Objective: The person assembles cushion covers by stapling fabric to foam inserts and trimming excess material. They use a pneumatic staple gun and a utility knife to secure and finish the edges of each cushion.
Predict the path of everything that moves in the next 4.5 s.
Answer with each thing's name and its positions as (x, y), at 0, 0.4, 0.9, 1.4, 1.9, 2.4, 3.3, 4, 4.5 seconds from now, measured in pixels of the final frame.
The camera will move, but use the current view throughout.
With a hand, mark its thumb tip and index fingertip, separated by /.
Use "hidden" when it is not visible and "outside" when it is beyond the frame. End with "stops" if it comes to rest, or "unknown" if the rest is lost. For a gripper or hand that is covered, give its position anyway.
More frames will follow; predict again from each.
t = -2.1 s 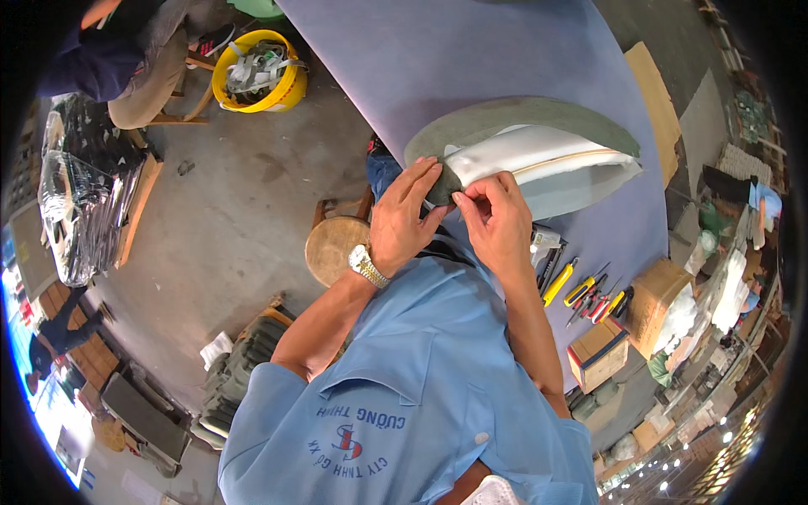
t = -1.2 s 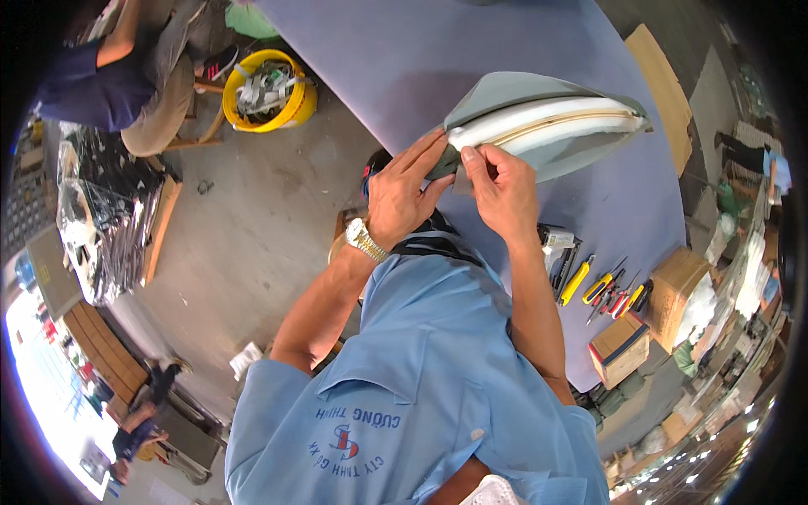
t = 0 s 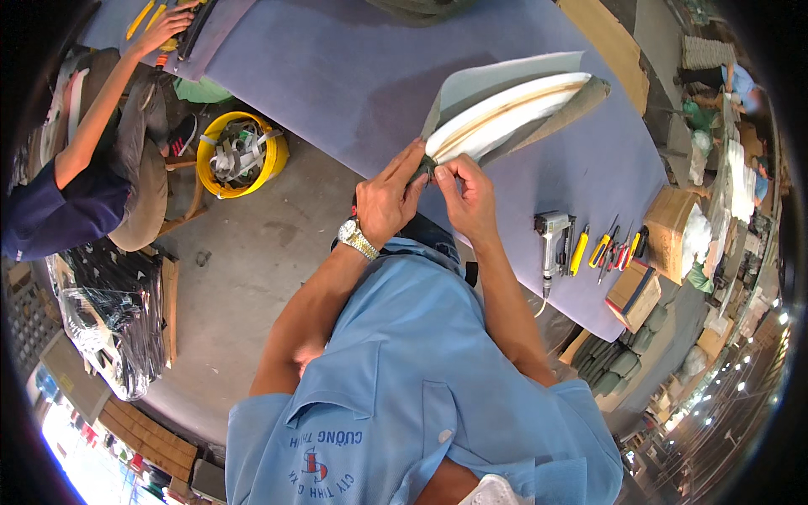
green fabric-covered foam cushion: (511, 111) (511, 120) (521, 133) (522, 137) (517, 141) (518, 141) (511, 140) (518, 151) (518, 143)
silver pneumatic staple gun: (553, 237) (553, 237) (550, 232) (497, 236) (475, 221) (473, 217) (460, 218) (464, 220) (465, 241)
left hand: (421, 176)/(421, 142) (413, 179)/(418, 145) (428, 187)/(434, 156) (432, 198)/(442, 166) (433, 202)/(444, 167) (433, 210)/(443, 171) (433, 203)/(429, 162) (418, 222)/(429, 180) (427, 202)/(431, 162)
right hand: (438, 168)/(442, 176) (523, 194)/(520, 181) (538, 239)/(557, 228) (470, 261)/(484, 238) (462, 242)/(469, 223) (464, 250)/(470, 227) (456, 249)/(466, 227) (446, 266)/(458, 234) (450, 264)/(465, 230)

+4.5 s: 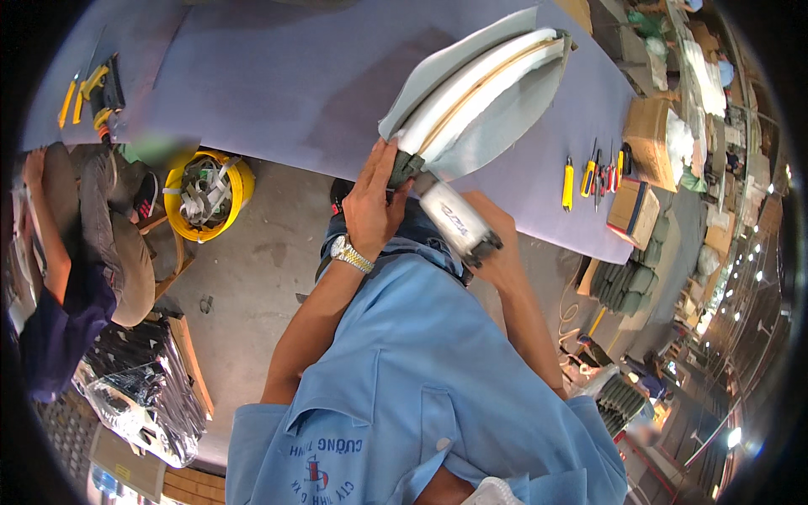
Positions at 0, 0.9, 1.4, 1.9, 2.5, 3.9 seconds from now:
green fabric-covered foam cushion: (477, 96) (566, 161) (552, 95) (548, 127) (518, 174) (538, 147)
silver pneumatic staple gun: (454, 221) (592, 196) (610, 196) stops
yellow utility knife: (568, 184) (568, 184) (568, 184) (570, 166) (595, 133) (566, 84)
left hand: (403, 182)/(394, 141) (498, 151)/(555, 86) (544, 24)/outside (510, 56)/outside (446, 155)/(452, 21) (495, 65)/outside
right hand: (444, 238)/(449, 200) (509, 165)/(517, 144) (555, 167)/(562, 166) (571, 158)/(563, 149) (560, 119)/(548, 106) (533, 110)/(544, 90)

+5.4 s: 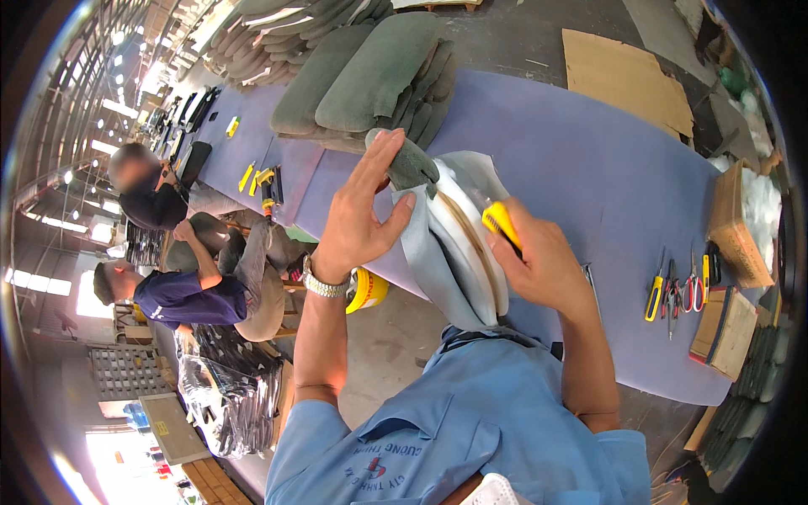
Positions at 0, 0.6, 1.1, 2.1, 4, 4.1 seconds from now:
green fabric-covered foam cushion: (448, 234) (438, 244) (432, 260) (488, 265) (471, 265) (471, 268)
yellow utility knife: (500, 223) (587, 233) (578, 237) (543, 259) (506, 264) (505, 265)
left hand: (408, 199)/(401, 134) (405, 199)/(376, 140) (420, 226)/(403, 162) (488, 260)/(491, 248) (431, 265)/(421, 187) (438, 238)/(426, 178)
right hand: (482, 237)/(497, 221) (568, 230)/(570, 230) (563, 237)/(564, 231) (531, 245)/(528, 242) (486, 268)/(497, 259) (487, 269)/(500, 261)

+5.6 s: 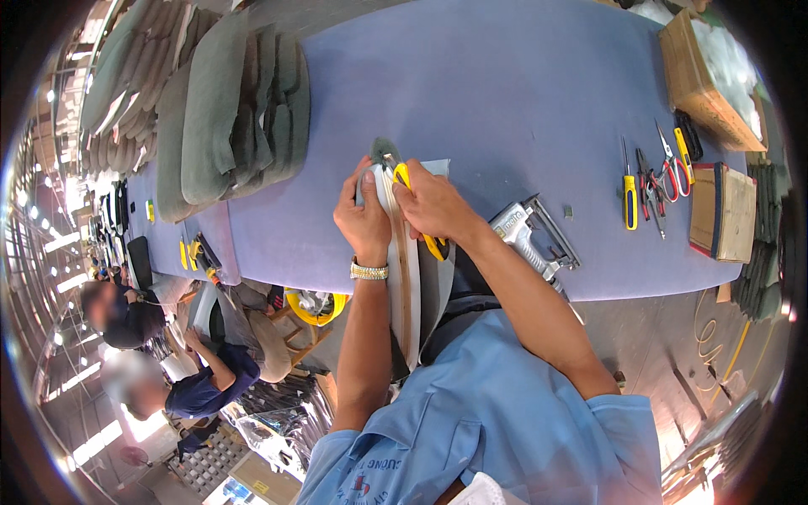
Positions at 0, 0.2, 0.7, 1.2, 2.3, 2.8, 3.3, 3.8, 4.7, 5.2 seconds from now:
green fabric-covered foam cushion: (409, 259) (409, 259) (411, 262) (415, 260) (418, 266) (409, 266) (414, 259) (417, 259) (437, 252) (331, 190)
yellow utility knife: (412, 196) (411, 195) (411, 196) (415, 196) (420, 200) (417, 201) (426, 202) (571, 194) (568, 220) (568, 220)
left hand: (368, 172)/(368, 164) (370, 174)/(370, 167) (377, 176)/(374, 167) (382, 179)/(378, 169) (388, 173)/(378, 159) (373, 167)/(371, 156) (387, 168)/(378, 156) (383, 174)/(379, 160) (389, 279)/(400, 266) (298, 214)/(314, 174)
right hand: (397, 187)/(407, 188) (396, 188)/(407, 188) (396, 184)/(409, 188) (402, 183)/(410, 186) (404, 191)/(412, 190) (402, 190)/(408, 191) (408, 184)/(413, 187) (561, 186)/(569, 173) (481, 197)/(488, 187) (347, 161)/(355, 148)

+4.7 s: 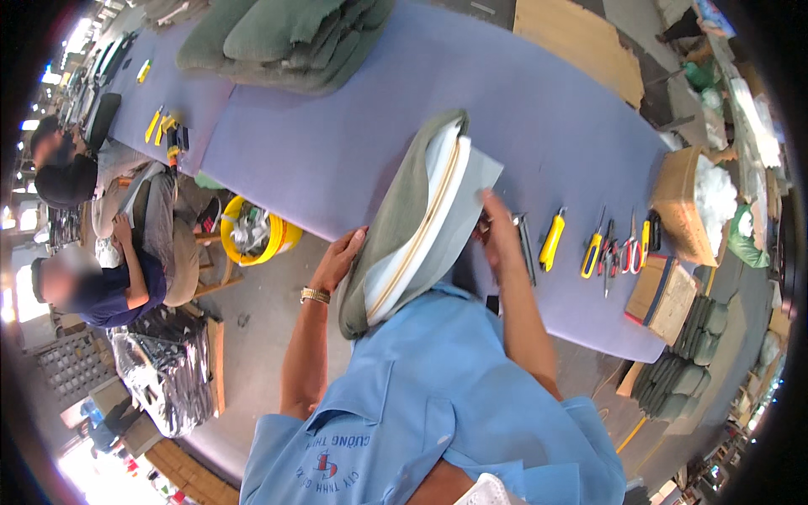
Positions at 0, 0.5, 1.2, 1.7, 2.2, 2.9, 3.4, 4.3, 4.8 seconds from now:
green fabric-covered foam cushion: (417, 225) (396, 107) (422, 173) (416, 175) (407, 184) (416, 168) (417, 170) (402, 166) (397, 161)
left hand: (363, 228)/(372, 225) (350, 110)/(378, 92) (357, 221)/(374, 225) (357, 219)/(372, 225) (366, 223)/(371, 235) (389, 238)/(373, 226) (404, 258)/(376, 218) (390, 243)/(364, 220) (384, 245)/(372, 224)
right hand: (478, 194)/(480, 193) (450, 87)/(439, 89) (453, 235)/(452, 246) (446, 225)/(439, 238) (420, 231)/(421, 258) (407, 200)/(422, 226) (397, 214)/(414, 243) (368, 209)/(399, 230) (353, 207)/(385, 228)

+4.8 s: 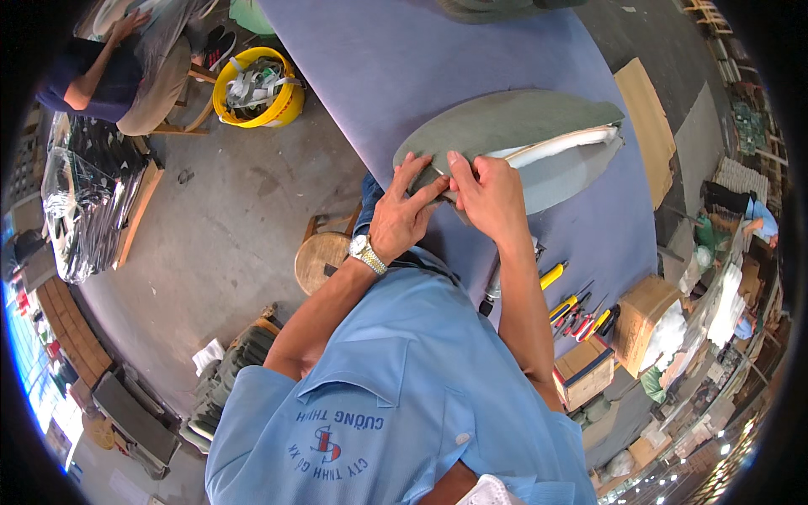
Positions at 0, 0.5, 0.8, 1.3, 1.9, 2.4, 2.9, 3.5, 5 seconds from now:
green fabric-covered foam cushion: (518, 146) (518, 148) (517, 145) (518, 128) (488, 79) (506, 104) (518, 116) (515, 137) (513, 140)
silver pneumatic staple gun: (533, 255) (533, 255) (533, 255) (533, 255) (533, 255) (533, 255) (533, 255) (514, 247) (486, 210)
left hand: (431, 202)/(443, 178) (432, 202)/(433, 157) (435, 200)/(443, 159) (424, 178)/(439, 148) (418, 118)/(407, 104) (432, 137)/(421, 114) (434, 162)/(423, 127) (440, 169)/(422, 128) (436, 188)/(431, 139)
right hand: (451, 155)/(462, 196) (463, 170)/(469, 207) (464, 161)/(474, 197) (453, 149)/(459, 165) (424, 114)/(437, 127) (445, 141)/(446, 149) (452, 169)/(444, 172) (504, 253)/(535, 240) (469, 234)/(476, 185)

